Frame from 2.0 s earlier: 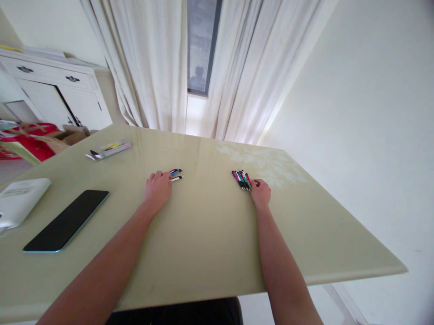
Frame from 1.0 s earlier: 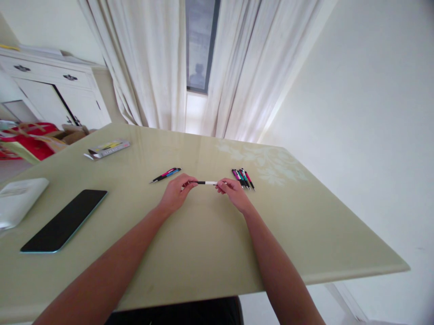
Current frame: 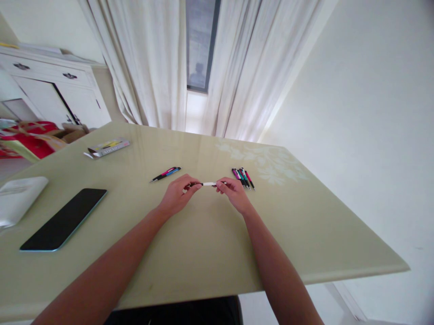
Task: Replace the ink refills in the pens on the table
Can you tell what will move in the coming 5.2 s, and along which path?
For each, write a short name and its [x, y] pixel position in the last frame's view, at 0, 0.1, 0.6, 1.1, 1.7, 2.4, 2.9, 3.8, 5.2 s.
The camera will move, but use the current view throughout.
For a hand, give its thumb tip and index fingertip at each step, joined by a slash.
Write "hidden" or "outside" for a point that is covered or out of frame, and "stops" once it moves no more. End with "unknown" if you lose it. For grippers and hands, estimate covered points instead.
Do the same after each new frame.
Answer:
white pen with black clip: [210, 184] [209, 184] [208, 186] [208, 186] [213, 184] [235, 169] [220, 180] stops
black pen grip section: [199, 184] [197, 184] [198, 187] [195, 189] [192, 185] [187, 185] [191, 189] [195, 187] [194, 185]
right hand: [217, 183]/[215, 188] [217, 183]/[215, 188] [215, 184]/[213, 189] [214, 185]/[211, 185] [219, 185]/[218, 183] [237, 174]/[238, 173] [220, 182]/[220, 182] [206, 188]/[209, 192] [200, 198]/[198, 195]

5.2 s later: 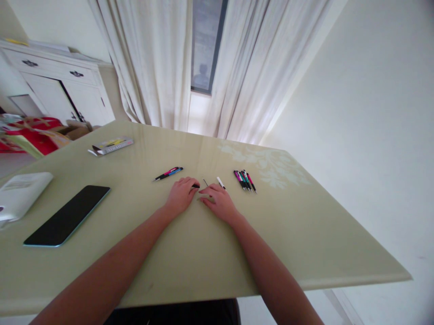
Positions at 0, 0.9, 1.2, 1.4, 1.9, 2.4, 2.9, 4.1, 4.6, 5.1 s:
black pen grip section: [196, 186] [199, 190] [199, 191] [198, 190] [199, 189] [213, 186] [214, 185] hidden hidden hidden
thin ink refill: [205, 183] [204, 192] [200, 193] [200, 193] [200, 193] [200, 193] [200, 193] [193, 177] [195, 181] [194, 182]
left hand: [196, 188]/[200, 187] [200, 191]/[202, 191] [202, 192]/[203, 192] [201, 191]/[202, 191] [202, 190]/[203, 189] [195, 187]/[198, 183] [188, 184]/[191, 181] [196, 179]/[197, 180] [200, 179]/[194, 180] [202, 182]/[196, 182]
right hand: [201, 199]/[200, 196] [208, 190]/[206, 192] [208, 191]/[205, 192] [206, 191]/[204, 192] [204, 190]/[204, 189] [217, 188]/[218, 189] [219, 184]/[220, 186] [213, 189]/[211, 182] [209, 191]/[208, 185] [209, 191]/[208, 186]

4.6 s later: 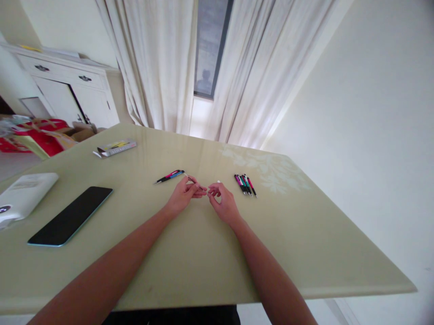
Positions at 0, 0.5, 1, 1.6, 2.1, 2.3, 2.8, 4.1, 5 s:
black pen grip section: hidden hidden hidden hidden hidden [216, 187] [213, 190] [210, 190] [200, 197]
left hand: [201, 183]/[195, 184] [203, 185]/[197, 185] [203, 185]/[197, 186] [201, 183]/[196, 184] [207, 192]/[201, 191] [205, 188]/[202, 187] [203, 186]/[204, 185] [205, 189]/[207, 187] [207, 191]/[206, 191]
right hand: [210, 195]/[209, 189] [210, 195]/[209, 190] [211, 193]/[210, 189] [212, 193]/[211, 189] [209, 193]/[210, 188] [216, 190]/[215, 187] [216, 194]/[214, 187] [209, 193]/[211, 191] [223, 190]/[220, 185]

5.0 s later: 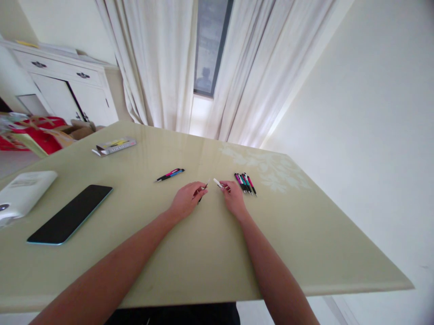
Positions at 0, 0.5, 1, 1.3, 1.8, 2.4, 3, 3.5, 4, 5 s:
white pen with black clip: [218, 183] [217, 183] [214, 184] [215, 184] [210, 190] [209, 191] [211, 189] [213, 187] stops
black pen grip section: [200, 196] [198, 190] [197, 188] [197, 189] [194, 191] [196, 191] [202, 190] [203, 186] stops
left hand: [207, 190]/[206, 189] [205, 188]/[206, 189] [203, 186]/[204, 187] [204, 187]/[204, 188] [207, 191]/[203, 191] [207, 192]/[204, 191] [201, 183]/[204, 183] [203, 185]/[200, 181] [200, 181]/[199, 182] [201, 183]/[202, 191]
right hand: [223, 188]/[220, 184] [223, 185]/[217, 182] [224, 185]/[216, 182] [223, 185]/[215, 182] [216, 190]/[208, 188] [213, 190]/[207, 190] [219, 184]/[212, 189] [221, 183]/[215, 187] [223, 181]/[217, 185] [225, 180]/[219, 184]

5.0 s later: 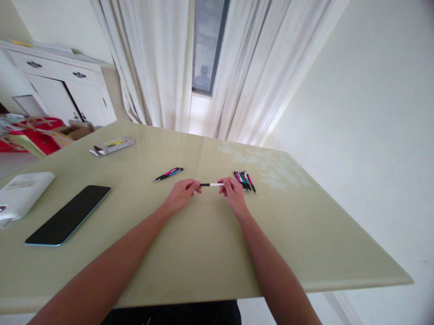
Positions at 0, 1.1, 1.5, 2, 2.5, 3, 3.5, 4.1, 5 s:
white pen with black clip: [214, 184] [215, 186] [215, 183] [259, 173] [265, 181] [271, 190] stops
pink pen with black grip: [167, 174] [167, 174] [167, 174] [168, 173] [180, 170] [209, 190] [210, 188] [211, 191] [211, 191]
black pen grip section: [205, 184] [206, 187] [205, 186] [228, 189] [249, 192] [269, 195] stops
left hand: [200, 182]/[201, 189] [204, 189]/[203, 189] [204, 190]/[203, 190] [172, 174]/[171, 169] [181, 174]/[182, 172] [200, 186]/[200, 189] [201, 188]/[199, 190] [200, 187]/[194, 195] [203, 188]/[200, 195]
right hand: [224, 178]/[218, 183] [218, 181]/[216, 181] [216, 184]/[213, 179] [256, 175]/[254, 180] [244, 176]/[245, 177] [213, 189]/[212, 194] [211, 189]/[212, 190] stops

